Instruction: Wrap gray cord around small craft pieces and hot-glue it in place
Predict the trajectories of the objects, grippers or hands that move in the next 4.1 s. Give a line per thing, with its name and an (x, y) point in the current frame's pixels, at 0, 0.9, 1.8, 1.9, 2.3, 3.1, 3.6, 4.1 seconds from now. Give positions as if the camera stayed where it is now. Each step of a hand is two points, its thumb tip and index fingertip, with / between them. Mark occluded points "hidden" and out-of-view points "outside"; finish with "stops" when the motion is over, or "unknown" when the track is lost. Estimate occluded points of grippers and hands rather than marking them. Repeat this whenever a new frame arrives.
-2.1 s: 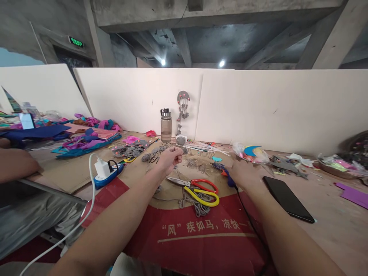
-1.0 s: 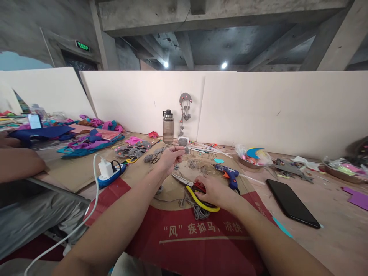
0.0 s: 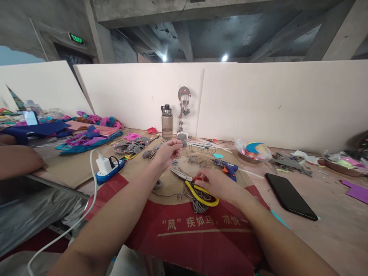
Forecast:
scissors with yellow and red handles: (195, 186) (205, 175) (202, 166) (203, 166) (203, 167) (201, 168) (204, 170) (207, 179)
small teal craft piece wrapped in gray cord: (184, 144) (168, 134) (188, 147) (188, 147) (190, 151) (190, 154) (168, 138) (179, 141)
loose length of gray cord: (184, 192) (182, 183) (186, 186) (186, 186) (186, 186) (186, 186) (183, 190) (183, 190)
left hand: (185, 146)/(182, 144) (168, 135)/(165, 134) (187, 147)/(185, 145) (188, 147)/(185, 145) (191, 151)/(190, 150) (190, 153)/(190, 152) (169, 140)/(168, 139) (180, 142)/(176, 143)
right hand: (198, 180)/(198, 179) (204, 175)/(196, 156) (197, 168)/(200, 157) (197, 168)/(200, 157) (198, 169)/(199, 157) (197, 170)/(199, 160) (205, 171)/(204, 164) (197, 153)/(197, 152)

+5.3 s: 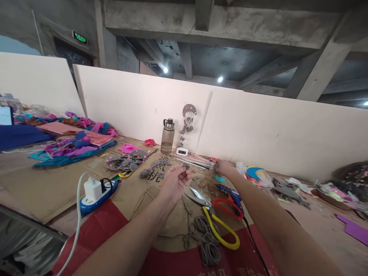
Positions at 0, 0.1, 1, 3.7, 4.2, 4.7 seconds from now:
small teal craft piece wrapped in gray cord: (186, 166) (186, 167) (192, 170) (174, 157) (183, 166) (196, 158)
ball of gray cord: (216, 166) (216, 166) (214, 167) (145, 162) stops
left hand: (186, 168)/(183, 168) (186, 168)/(183, 168) (193, 171)/(188, 171) (175, 160)/(171, 162) (186, 167)/(180, 165) (197, 160)/(194, 159)

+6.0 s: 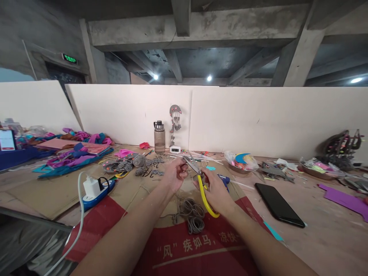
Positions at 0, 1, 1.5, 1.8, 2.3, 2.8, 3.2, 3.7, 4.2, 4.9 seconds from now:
left hand: (187, 163)/(182, 161) (191, 165)/(186, 164) (189, 163)/(184, 162) (190, 165)/(185, 163) (191, 167)/(185, 165) (191, 167)/(185, 165) (189, 165)/(185, 162) (190, 166)/(192, 162) (190, 167)/(193, 165) (191, 165)/(191, 163)

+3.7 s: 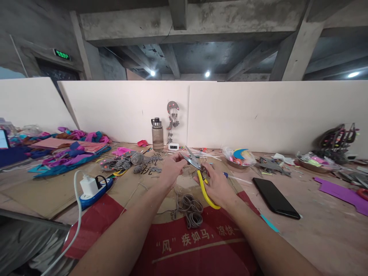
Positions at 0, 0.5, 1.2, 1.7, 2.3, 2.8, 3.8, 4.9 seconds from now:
small teal craft piece wrapped in gray cord: (187, 159) (188, 159) (188, 158) (184, 156) (187, 158) (186, 158) (186, 158) (182, 153)

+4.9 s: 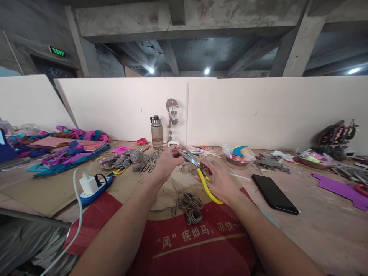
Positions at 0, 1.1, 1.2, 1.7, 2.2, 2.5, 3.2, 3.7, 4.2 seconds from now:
scissors with yellow and red handles: (202, 172) (206, 169) (208, 167) (217, 164) (209, 168) (206, 169) (204, 185) (202, 184) (192, 184)
small teal craft piece wrapped in gray cord: (181, 150) (187, 156) (187, 156) (197, 165) (198, 165) (188, 160) (174, 147) (165, 142) (164, 141)
left hand: (185, 160)/(184, 151) (187, 156)/(187, 153) (187, 155)/(187, 154) (197, 164)/(194, 164) (199, 163)/(197, 167) (188, 158)/(185, 157) (173, 147)/(172, 148) (161, 142)/(161, 141) (162, 143)/(161, 143)
right hand: (196, 176)/(198, 164) (199, 169)/(202, 170) (200, 166)/(202, 169) (204, 165)/(209, 156) (202, 170)/(204, 158) (200, 170)/(201, 160) (207, 186)/(207, 178) (205, 182)/(209, 179) (197, 184)/(200, 177)

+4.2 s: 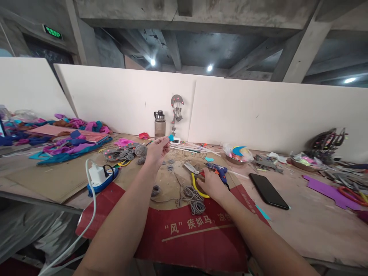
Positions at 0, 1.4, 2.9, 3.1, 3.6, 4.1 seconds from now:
small teal craft piece wrapped in gray cord: (171, 137) (178, 141) (197, 157) stops
loose length of gray cord: (180, 190) (175, 186) (192, 191) stops
left hand: (170, 138)/(169, 139) (178, 141)/(176, 142) (200, 159)/(196, 162) stops
right hand: (199, 179)/(202, 173) (166, 152)/(166, 150) (200, 156)/(199, 159) stops

